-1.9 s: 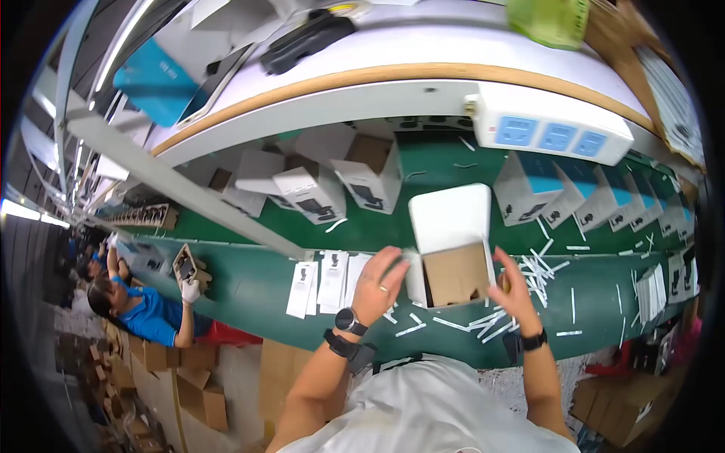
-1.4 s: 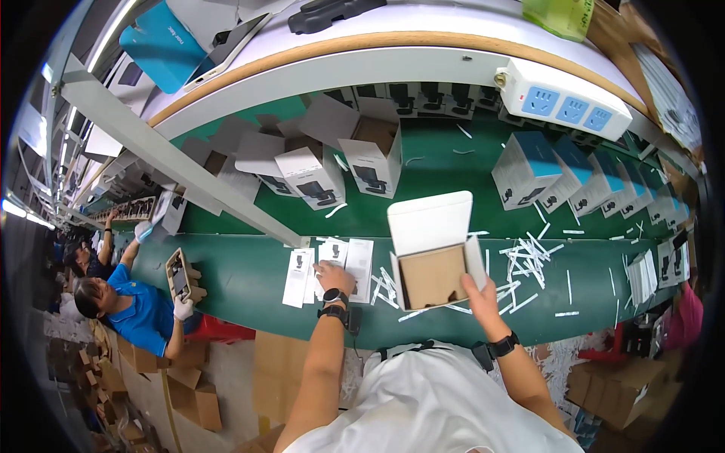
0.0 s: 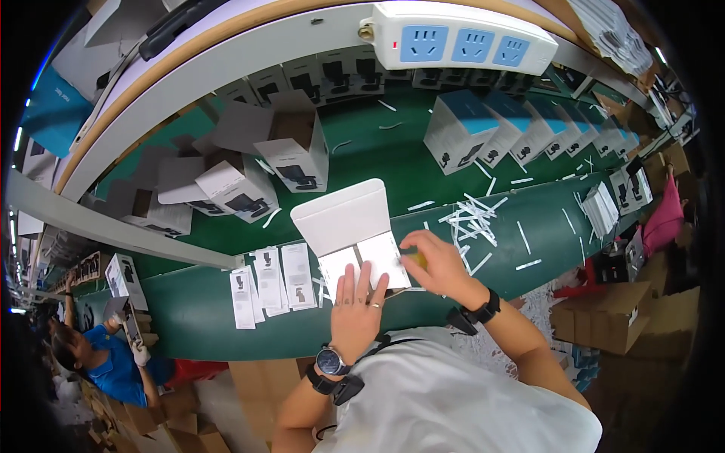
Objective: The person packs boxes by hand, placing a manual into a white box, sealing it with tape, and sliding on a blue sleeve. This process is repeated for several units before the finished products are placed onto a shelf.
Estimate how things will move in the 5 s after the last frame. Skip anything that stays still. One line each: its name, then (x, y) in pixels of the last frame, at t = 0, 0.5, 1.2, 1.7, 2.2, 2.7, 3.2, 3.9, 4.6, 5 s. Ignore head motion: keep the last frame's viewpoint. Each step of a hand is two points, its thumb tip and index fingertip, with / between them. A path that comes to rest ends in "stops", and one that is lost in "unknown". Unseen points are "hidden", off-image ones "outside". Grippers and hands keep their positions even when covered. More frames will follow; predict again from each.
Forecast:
white product box with blue lid: (362, 265) (365, 266) (368, 269) (350, 263) (338, 276) (330, 274) (327, 274) (319, 280) (314, 277) (352, 216)
small yellow tool: (418, 259) (421, 244) (400, 202) (382, 168) (341, 284) hidden hidden hidden hidden hidden
right hand: (406, 260)/(406, 246) (409, 241)/(416, 240) (338, 277)/(347, 267) (389, 123)/(355, 158) (334, 296)/(334, 283) (409, 232)/(422, 221) (373, 294)/(362, 282) (360, 305)/(347, 295) (334, 305)/(314, 263) (368, 242)/(368, 196)

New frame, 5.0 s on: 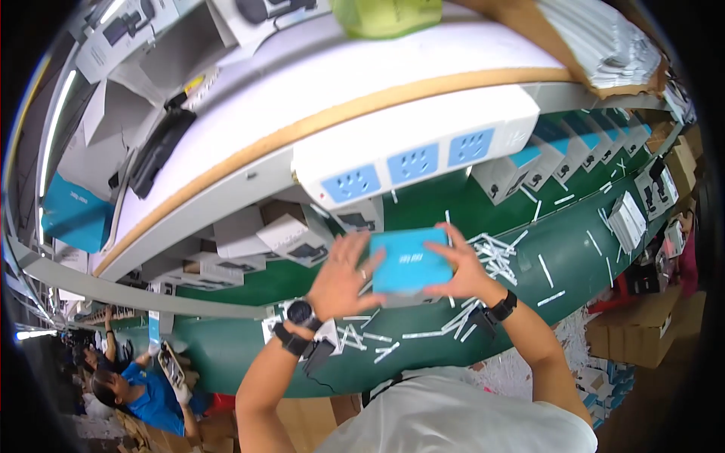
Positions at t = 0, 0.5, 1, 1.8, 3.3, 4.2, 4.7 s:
white product box with blue lid: (410, 264) (452, 180) (440, 171) stops
white product box with blue lid: (358, 216) (379, 230) (411, 297) (393, 305) (386, 309) (386, 307) (363, 318)
small yellow tool: hidden hidden hidden (462, 347) (435, 294) hidden hidden
left hand: (382, 295)/(384, 250) (347, 272)/(358, 260) (297, 340)/(283, 332) (298, 354)/(285, 344) (400, 344)/(401, 318) (399, 343)/(397, 335) (375, 358)/(368, 326)
right hand: (428, 288)/(427, 245) (428, 205)/(442, 180) (442, 294)/(440, 289) (456, 325)/(449, 330) (424, 292)/(429, 285) (346, 314)/(352, 304) (360, 300)/(357, 305)

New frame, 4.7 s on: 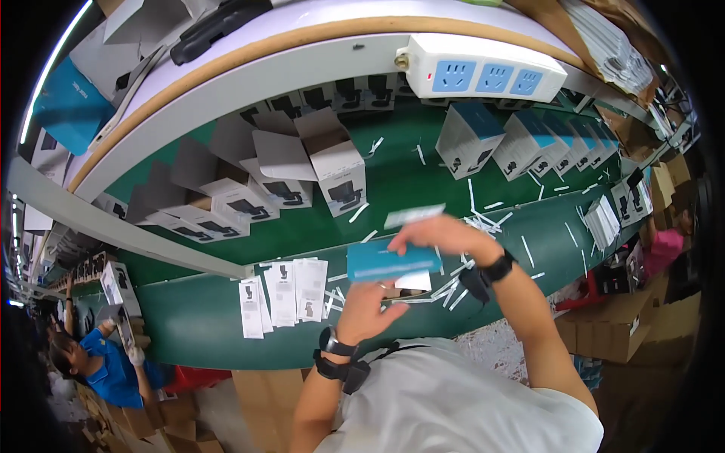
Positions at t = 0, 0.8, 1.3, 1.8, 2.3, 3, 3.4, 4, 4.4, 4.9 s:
white product box with blue lid: (392, 266) (382, 276) (368, 262) (360, 265) (357, 268) (353, 266) (398, 210) (432, 152) stops
white product box with blue lid: (338, 170) (338, 170) (338, 170) (338, 170) (338, 170) (338, 170) (338, 170) (360, 235) (330, 257) (318, 298)
small yellow tool: hidden (389, 286) (430, 280) (407, 298) hidden hidden hidden (423, 233) (416, 257) (408, 285)
folded white manual: (282, 293) (282, 293) (282, 293) (282, 293) (282, 293) (282, 293) (282, 293) (282, 293) (269, 294) (260, 294)
left hand: (405, 308)/(401, 274) (382, 313)/(375, 287) (364, 295)/(357, 274) (352, 305)/(346, 273) (363, 310)/(358, 277) (348, 304)/(331, 254) (368, 239)/(375, 194) (334, 294)/(345, 288) (242, 279)/(242, 270) (262, 303)/(255, 301)
right hand: (408, 238)/(397, 247) (375, 301)/(383, 289) (411, 286)/(408, 258) (398, 293)/(389, 280) (393, 304)/(383, 290) (370, 300)/(355, 260) (412, 252)/(411, 210) (401, 248)/(404, 217) (363, 241)/(374, 227) (375, 318)/(384, 293)

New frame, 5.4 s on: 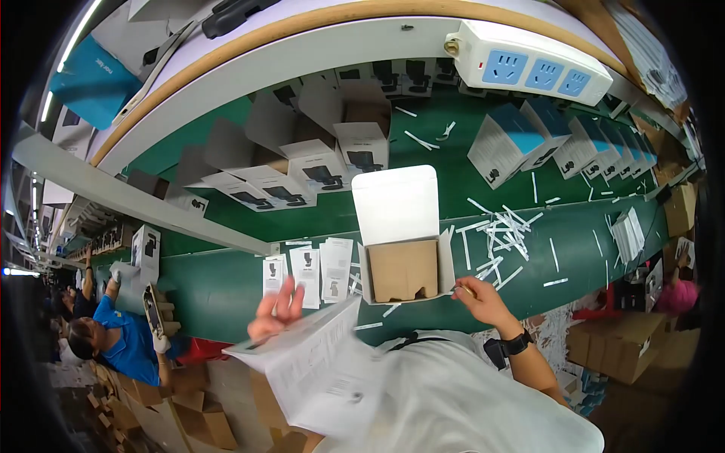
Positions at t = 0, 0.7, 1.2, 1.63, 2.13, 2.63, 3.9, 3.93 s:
white product box with blue lid: (404, 268) (404, 268) (404, 268) (404, 268) (400, 266) (401, 268) (372, 271) (371, 271)
small yellow tool: (464, 292) (463, 293) (462, 295) (481, 287) (465, 271) (450, 257) hidden hidden
folded white manual: (312, 368) (344, 293) (349, 273) hidden hidden hidden hidden hidden
left hand: (287, 325)/(283, 319) (292, 316)/(286, 270) (356, 286)/(324, 261) (365, 284)/(360, 256) (411, 304)/(413, 271) (414, 306)/(420, 274) (391, 312)/(396, 284) (389, 313)/(394, 284)
right hand: (459, 290)/(455, 285) (385, 316)/(375, 305) (441, 303)/(434, 294) (461, 289)/(457, 281) (438, 288)/(436, 270) (437, 255)/(443, 251) (335, 270)/(346, 257) (333, 270)/(343, 258)

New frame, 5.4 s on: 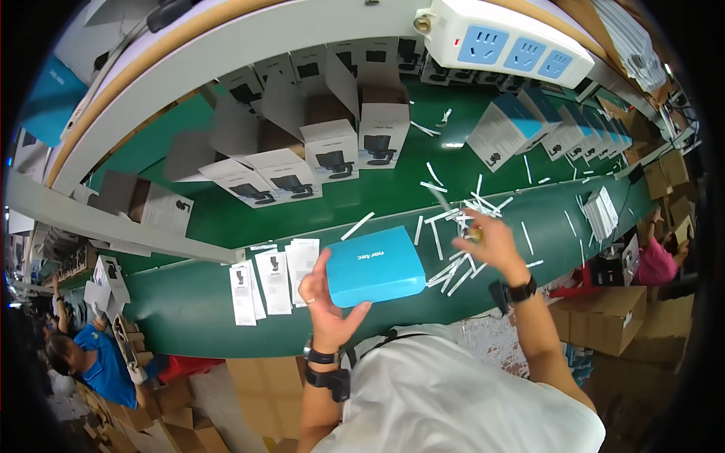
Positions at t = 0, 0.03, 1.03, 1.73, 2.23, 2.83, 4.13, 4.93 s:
white product box with blue lid: (375, 267) (376, 266) (364, 265) (446, 214) (509, 131) (487, 132) stops
white product box with blue lid: (383, 127) (383, 127) (383, 127) (383, 127) (403, 144) (434, 232) (366, 268) (368, 266)
small yellow tool: (475, 233) (471, 244) hidden hidden (491, 154) hidden (432, 280) (427, 247)
left hand: (364, 302)/(339, 272) (365, 301)/(343, 273) (378, 297)/(379, 271) (382, 256)/(394, 209) (391, 164)/(396, 158) (259, 286)/(236, 281) (335, 290)/(308, 261) (389, 304)/(386, 275)
right hand: (456, 240)/(464, 217) (449, 255)/(456, 227) (399, 300)/(391, 287) (431, 254)/(435, 211) (466, 147)/(483, 134) (465, 238)/(464, 229) (407, 285)/(417, 253) (414, 246)/(419, 241)

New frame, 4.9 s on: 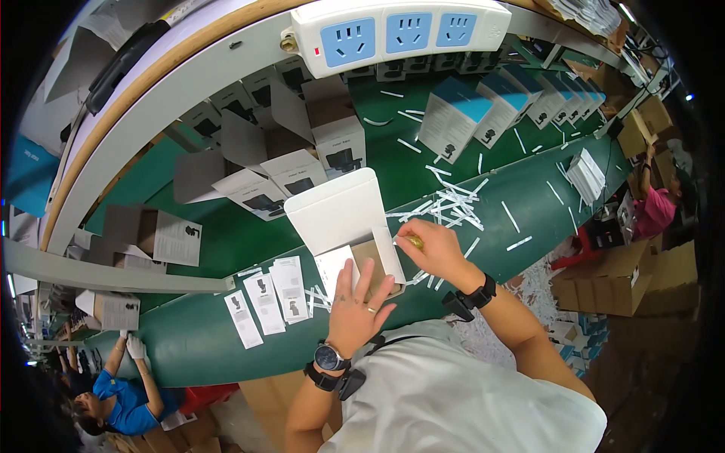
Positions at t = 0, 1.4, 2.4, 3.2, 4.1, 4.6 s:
white product box with blue lid: (359, 267) (361, 269) (357, 275) (337, 282) (321, 280) (322, 286)
small yellow tool: (413, 240) (372, 265) (369, 287) (337, 302) (375, 306) (376, 306)
left hand: (387, 301)/(377, 273) (388, 305)/(382, 283) (379, 318)/(369, 295) (347, 319)/(344, 308) (319, 318)/(307, 297) (319, 325)/(313, 297)
right hand: (401, 241)/(405, 236) (356, 267)/(364, 260) (363, 297)/(358, 286) (337, 311)/(332, 302) (360, 307)/(352, 292) (364, 312)/(351, 304)

